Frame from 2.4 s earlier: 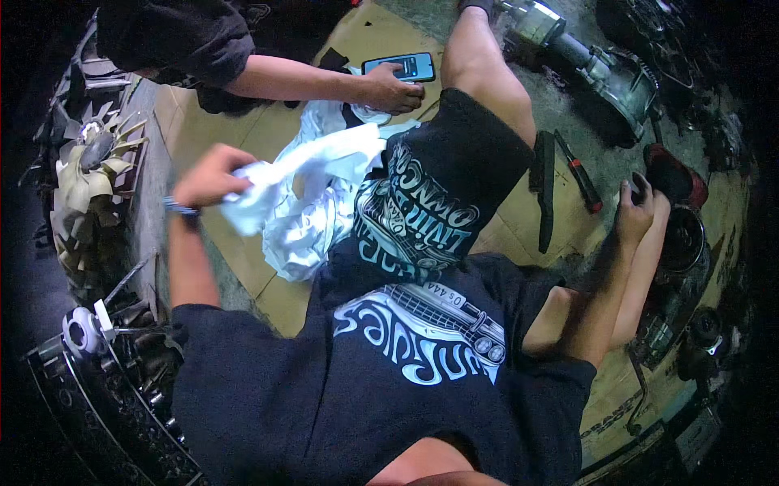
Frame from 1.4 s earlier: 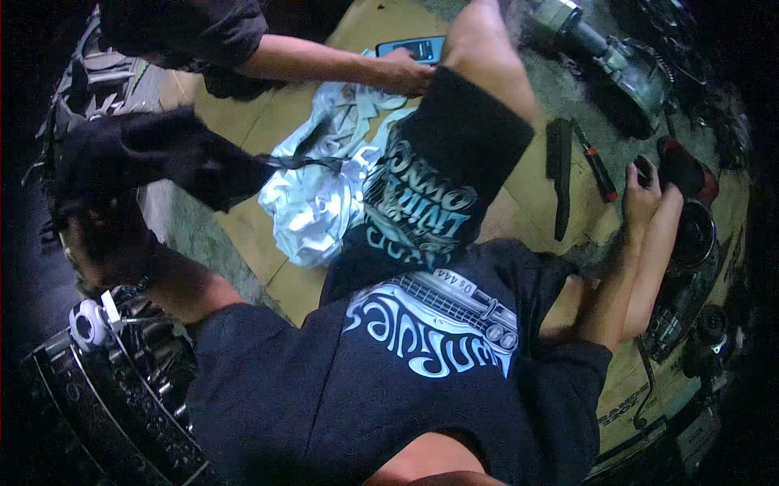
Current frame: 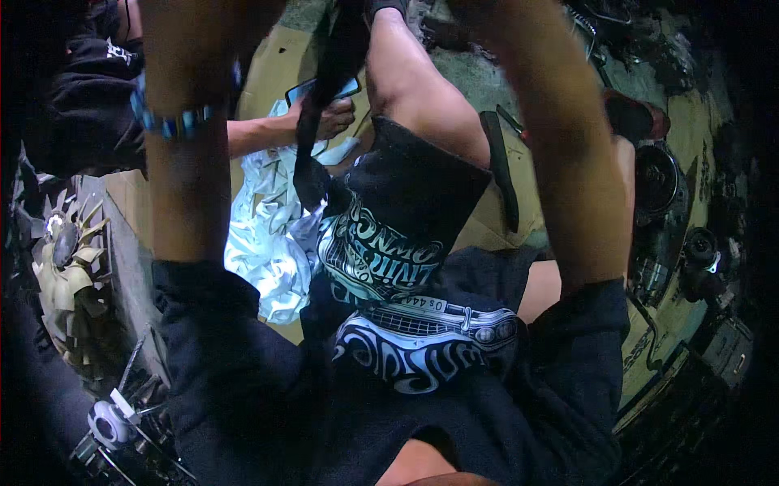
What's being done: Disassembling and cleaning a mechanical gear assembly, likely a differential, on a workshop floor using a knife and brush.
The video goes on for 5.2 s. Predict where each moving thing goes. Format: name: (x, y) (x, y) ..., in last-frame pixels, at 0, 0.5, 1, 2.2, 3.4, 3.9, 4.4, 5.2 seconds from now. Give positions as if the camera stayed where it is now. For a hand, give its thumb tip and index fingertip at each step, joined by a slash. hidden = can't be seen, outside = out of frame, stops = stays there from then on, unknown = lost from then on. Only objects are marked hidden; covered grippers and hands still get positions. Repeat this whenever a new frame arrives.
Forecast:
black rag: (319, 109) (379, 141) (689, 100) (544, 34) (561, 43) (544, 40) (558, 49) (525, 47)

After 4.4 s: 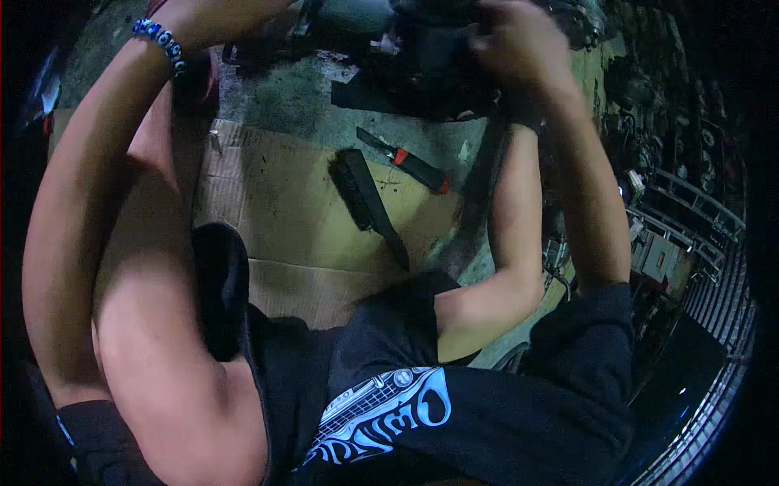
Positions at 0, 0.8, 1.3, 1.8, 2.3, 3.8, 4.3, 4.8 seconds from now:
black rag: (436, 36) (384, 45) (417, 49) (376, 49) (367, 53) (450, 72) (379, 46) (373, 37)
right hand: (461, 42)/(463, 20) (413, 56)/(420, 41) (442, 57)/(430, 29) (402, 47)/(421, 36) (408, 44)/(426, 34) (465, 109)/(480, 52) (391, 58)/(401, 34) (393, 29)/(397, 25)

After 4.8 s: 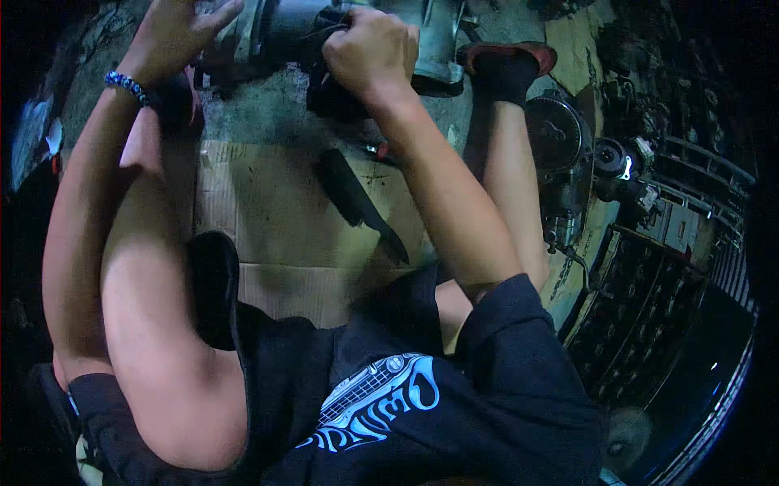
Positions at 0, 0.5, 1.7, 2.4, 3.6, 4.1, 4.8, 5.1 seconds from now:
black rag: (326, 43) (313, 17) (363, 36) (389, 26) (383, 20) (367, 28) (358, 56) (352, 38)
left hand: outside (214, 9)/outside (215, 13)/outside (216, 11)/outside (223, 20)/outside (225, 21)/outside (209, 42)/outside (208, 42)/outside
right hand: (341, 31)/(347, 26) (340, 47)/(353, 20) (402, 1)/outside outside (415, 14)/outside (380, 24)/outside (367, 70)/(420, 31) (359, 39)/(424, 7)

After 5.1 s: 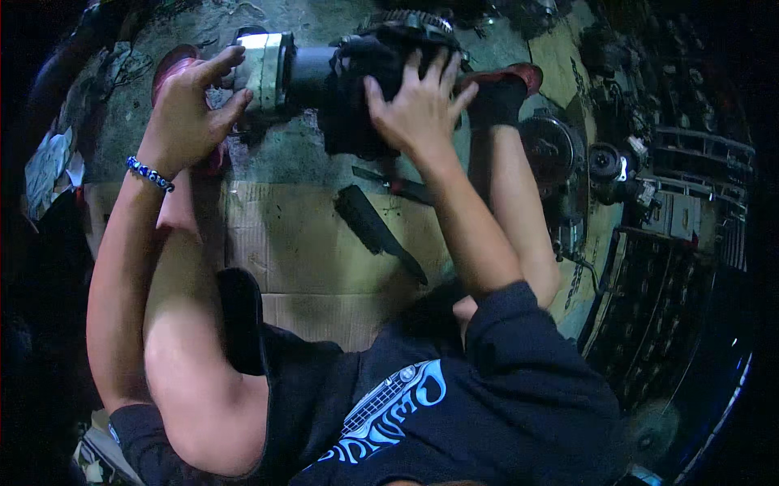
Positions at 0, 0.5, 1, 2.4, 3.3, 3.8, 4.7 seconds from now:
black rag: (363, 85) (366, 99) (374, 100) (321, 95) (339, 136) (319, 92) (352, 94)
left hand: (240, 91)/(238, 46) (237, 90)/(241, 51) (256, 78)/(245, 46) (247, 99)/(248, 58) (315, 154)/(330, 123) (280, 114)/(329, 79) (326, 93)/(368, 68)
right hand: (369, 85)/(422, 51) (360, 139)/(393, 79) (363, 126)/(405, 64) (355, 133)/(347, 117) (397, 173)/(399, 134) (384, 223)/(382, 193) (379, 211)/(380, 180)

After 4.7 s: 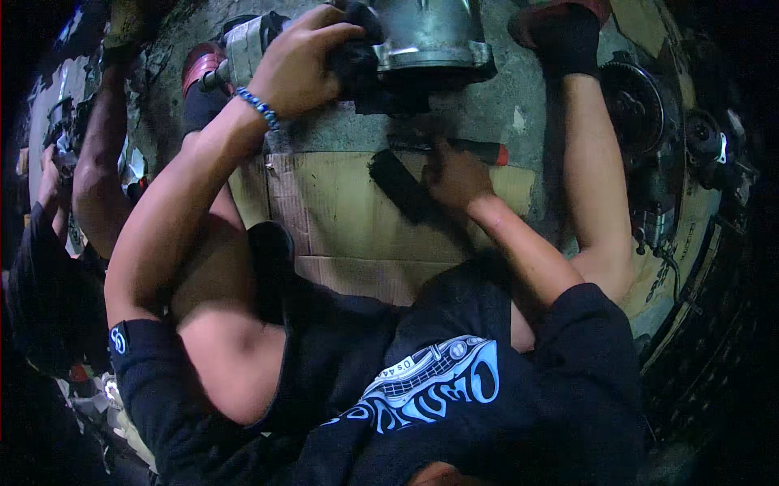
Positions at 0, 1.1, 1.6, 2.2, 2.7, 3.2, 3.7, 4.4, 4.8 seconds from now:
black rag: (355, 55) hidden (344, 52) (361, 29) (340, 21) (318, 63) (313, 45) (293, 42) (290, 44)
red and black utility knife: (465, 149) (465, 149) (465, 149) (465, 149) (468, 151) (468, 151) (465, 152) (476, 143) (443, 55)
left hand: (327, 60)/(364, 22) (361, 30)/(344, 23) (330, 45)/(322, 36) (355, 49)/(366, 18) (323, 61)/(353, 34) (298, 40)/(312, 17) (286, 44)/(305, 17) (274, 26)/(283, 5) (271, 30)/(278, 10)
right hand: (432, 170)/(434, 136) (430, 172)/(436, 134) (432, 170)/(436, 130) (434, 171)/(437, 131) (435, 176)/(443, 145) (444, 188)/(454, 165) (424, 222)/(428, 192) (472, 172)/(494, 141) (442, 73)/(462, 38)

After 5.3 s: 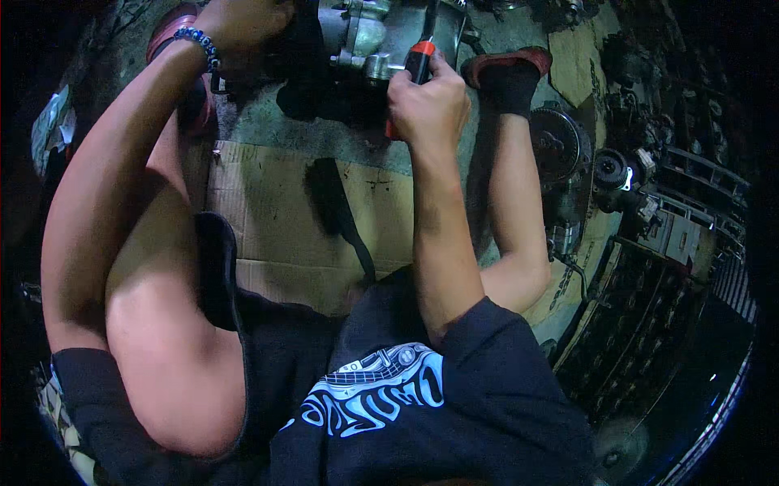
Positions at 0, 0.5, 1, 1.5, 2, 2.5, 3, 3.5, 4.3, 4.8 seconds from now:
black rag: (299, 30) (305, 35) (308, 36) (308, 41) (304, 41) (299, 41) (302, 35) (305, 40) (315, 40) (301, 49)
red and black utility knife: (416, 67) (410, 84) (442, 98) (428, 88) (387, 73) (406, 81) (472, 97) (474, 58) (495, 34) (476, 21)
left hand: (290, 8)/outside (295, 4)/outside (303, 4)/outside (296, 2)/outside (293, 3)/outside (286, 2)/outside (295, 6)/outside (296, 1)/outside outside outside
right hand: (404, 74)/(419, 63) (397, 88)/(411, 67) (440, 82)/(433, 76) (431, 71)/(424, 70) (399, 44)/(398, 47) (414, 53)/(411, 53) (469, 75)/(462, 62) (474, 57)/(464, 45) (502, 44)/(489, 30) (485, 47)/(499, 54)

